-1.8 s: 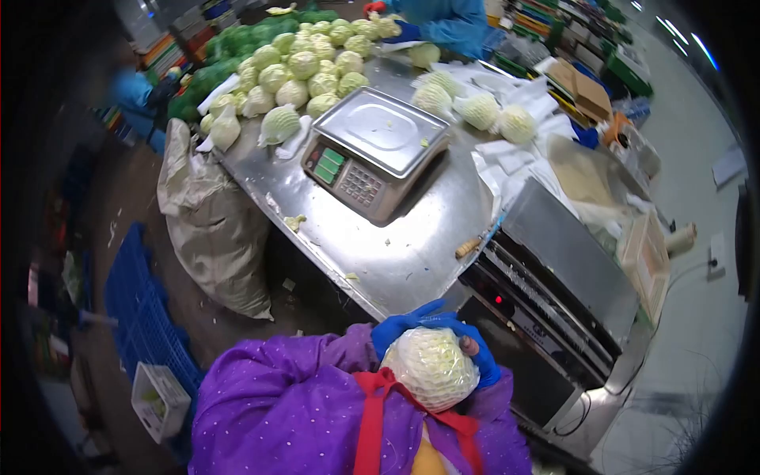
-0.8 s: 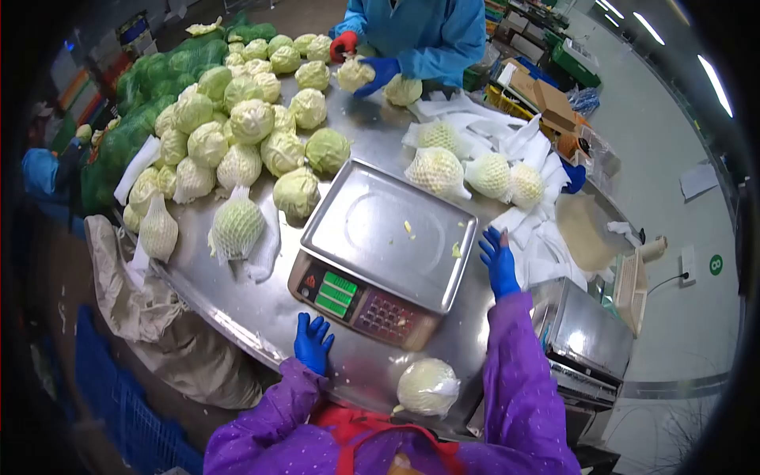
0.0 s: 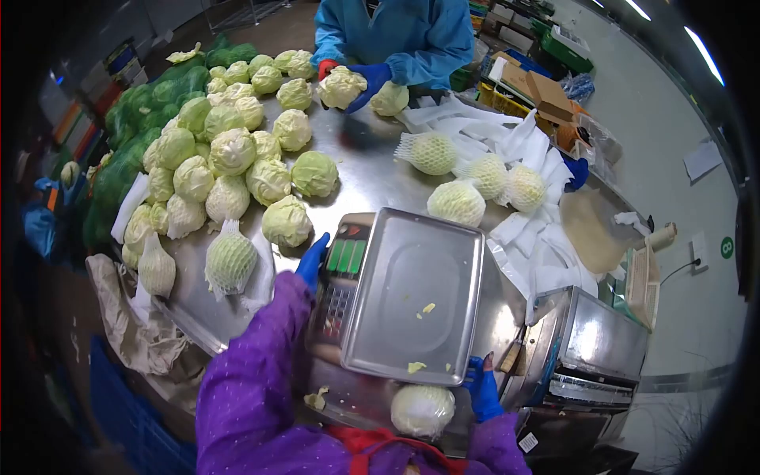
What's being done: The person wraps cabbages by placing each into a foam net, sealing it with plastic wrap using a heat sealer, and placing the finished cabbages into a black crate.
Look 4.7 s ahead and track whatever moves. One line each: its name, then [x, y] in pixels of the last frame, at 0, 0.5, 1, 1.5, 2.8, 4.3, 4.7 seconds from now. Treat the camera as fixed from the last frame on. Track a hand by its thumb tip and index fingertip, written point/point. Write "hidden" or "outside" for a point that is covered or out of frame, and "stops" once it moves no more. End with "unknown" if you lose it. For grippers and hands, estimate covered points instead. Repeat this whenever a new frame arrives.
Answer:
cabbage in foam net and plastic wrap: [423, 410] [423, 410] [423, 410] [423, 410] [423, 410] outside outside
digital scale with steel tray: [401, 297] [412, 259] [382, 224] stops
cabbage in white foam net: [456, 204] [456, 204] [456, 204] [508, 243] [474, 348] hidden hidden
left hand: [328, 235]/[341, 245] [428, 170]/[408, 164] [442, 168]/[438, 152] [522, 258]/[523, 220] [474, 349]/[452, 315] outside outside
right hand: [490, 356]/[465, 358] [409, 315]/[366, 323] [391, 319]/[376, 327] [532, 249]/[514, 236] [511, 338]/[481, 333] outside outside

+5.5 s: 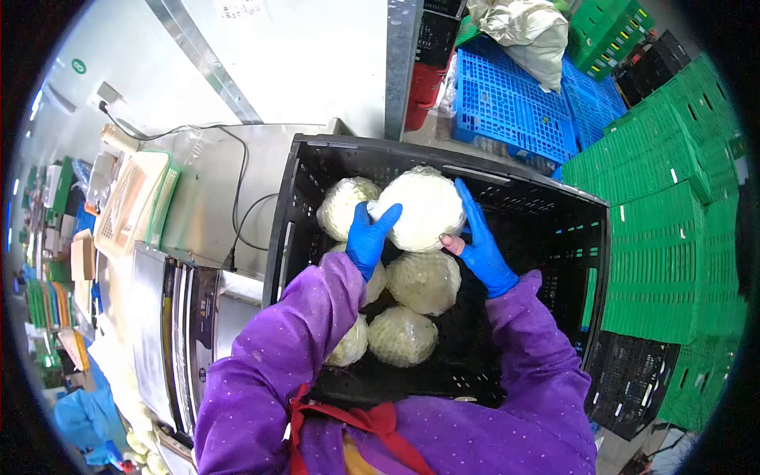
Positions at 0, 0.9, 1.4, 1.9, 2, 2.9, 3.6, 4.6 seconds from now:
cabbage in white foam net: hidden hidden hidden [205, 468] [205, 468] [190, 469] [148, 379] [148, 379]
left hand: [395, 205]/[389, 197] [416, 207]/[408, 228] [362, 238]/[343, 200] [319, 353]/[308, 294] [231, 442]/[209, 398] outside/[190, 474] [162, 441]/[152, 433] [118, 445]/[104, 437]
right hand: [441, 236]/[459, 186] [455, 214]/[441, 212] [446, 221]/[446, 211] [462, 200]/[450, 197] [452, 171]/[435, 166] [180, 474]/[176, 461] [149, 356]/[136, 358] [83, 372]/[65, 363]

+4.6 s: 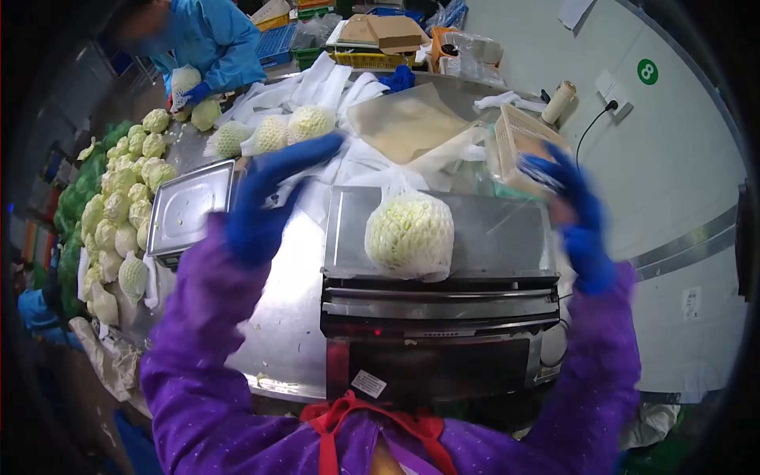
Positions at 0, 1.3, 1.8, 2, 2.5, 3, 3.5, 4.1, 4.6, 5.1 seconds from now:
cabbage in white foam net: [408, 234] [380, 377] [358, 375] [352, 370] [292, 439] outside outside hidden hidden hidden
left hand: [311, 200]/[327, 162] [340, 377]/[364, 370] [297, 341]/[304, 356] [326, 335]/[328, 343] [306, 384]/[310, 368] [375, 467]/[393, 448] outside [333, 384]/[349, 365] [248, 230]/[251, 227] [247, 196]/[242, 187]
right hand: [545, 216]/[551, 155] [468, 384]/[454, 385] [419, 365]/[415, 374] [387, 353]/[393, 357] [320, 424]/[319, 376] outside outside [561, 461]/[559, 446] [251, 188]/[265, 156] [247, 174]/[260, 149]

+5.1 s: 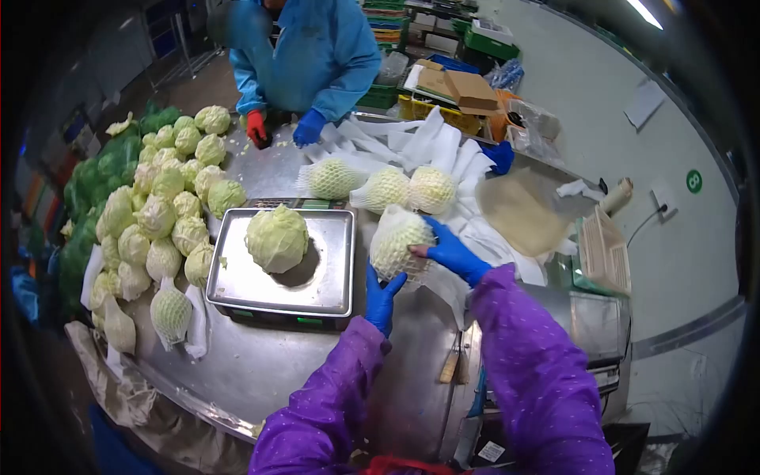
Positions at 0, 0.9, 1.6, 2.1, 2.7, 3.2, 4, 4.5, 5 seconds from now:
cabbage in white foam net: [401, 245] [531, 316] [531, 316] [531, 316] [541, 324] [534, 417] [497, 435] [495, 439] [454, 430]
left hand: [402, 273]/[379, 254] [544, 355]/[530, 332] [533, 383]/[534, 382] [516, 330]/[549, 293] [554, 330]/[571, 285] [555, 427]/[563, 387] [494, 449]/[493, 446] [471, 453]/[469, 457] [431, 418]/[440, 416]
right hand: [412, 250]/[416, 218] [601, 354]/[598, 338] [603, 375]/[599, 376] [611, 312]/[604, 292] [580, 325]/[587, 289] [587, 428]/[589, 383] [571, 442]/[566, 447] [568, 435]/[564, 444] [510, 421]/[504, 425]

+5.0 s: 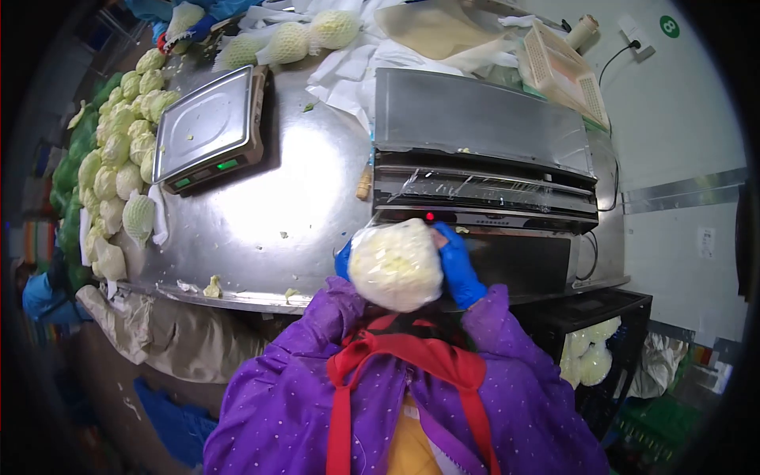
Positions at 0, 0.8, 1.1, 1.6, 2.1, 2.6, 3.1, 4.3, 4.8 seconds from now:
cabbage in white foam net: [395, 265] [357, 329] [557, 380] [555, 406] hidden hidden hidden hidden hidden
cabbage in white foam net: [334, 28] [334, 28] [334, 28] [334, 28] [334, 28] [334, 28] [334, 28] [450, 78] [473, 109]
left hand: [354, 243]/[368, 242] [409, 243]/[431, 247] [610, 358]/[598, 365] [603, 396]/[597, 390] [591, 380]/[595, 374] [289, 128]/[298, 113] [308, 49]/[316, 54] [421, 67]/[412, 69] [424, 124]/[408, 86]
right hand: [430, 233]/[425, 240] [420, 397]/[422, 311] [588, 419]/[602, 385] [568, 421]/[567, 406] [596, 392]/[597, 385] [597, 291]/[596, 275] [386, 1]/[386, 9] [475, 96]/[489, 77] [552, 167]/[553, 141]

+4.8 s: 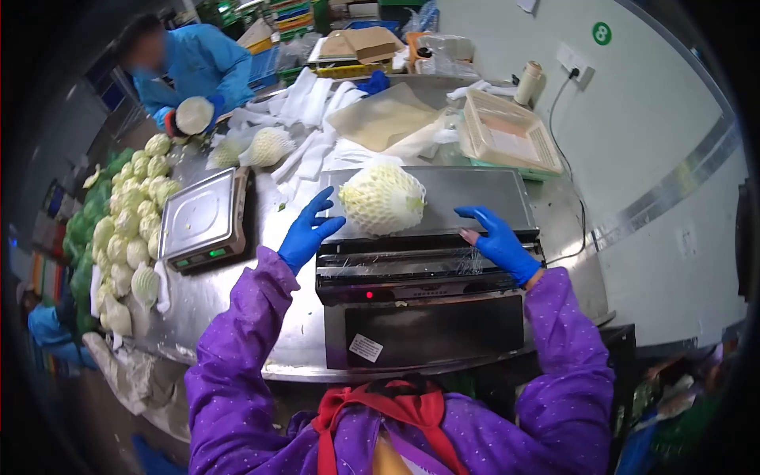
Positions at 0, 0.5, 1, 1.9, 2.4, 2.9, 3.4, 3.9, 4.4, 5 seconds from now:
cabbage in white foam net: [382, 199] [396, 201] [410, 207] [410, 207] [415, 230] [404, 350] [401, 338] [406, 329] [381, 359] [333, 418]
left hand: [339, 220]/[330, 190] [387, 189]/[375, 171] [313, 243]/[329, 227] [347, 184]/[372, 157] [385, 227]/[393, 174] [378, 362]/[379, 322] [326, 338]/[338, 320] [330, 310]/[327, 314] [343, 329]/[343, 321] [359, 379]/[390, 354]
right hand: [462, 234]/[461, 209] [430, 195]/[418, 187] [496, 250]/[471, 238] [475, 181]/[448, 154] [436, 229]/[432, 187] [475, 336]/[456, 330] [467, 335]/[460, 349] [446, 304]/[446, 310] [374, 312]/[350, 320] [340, 461]/[345, 413]

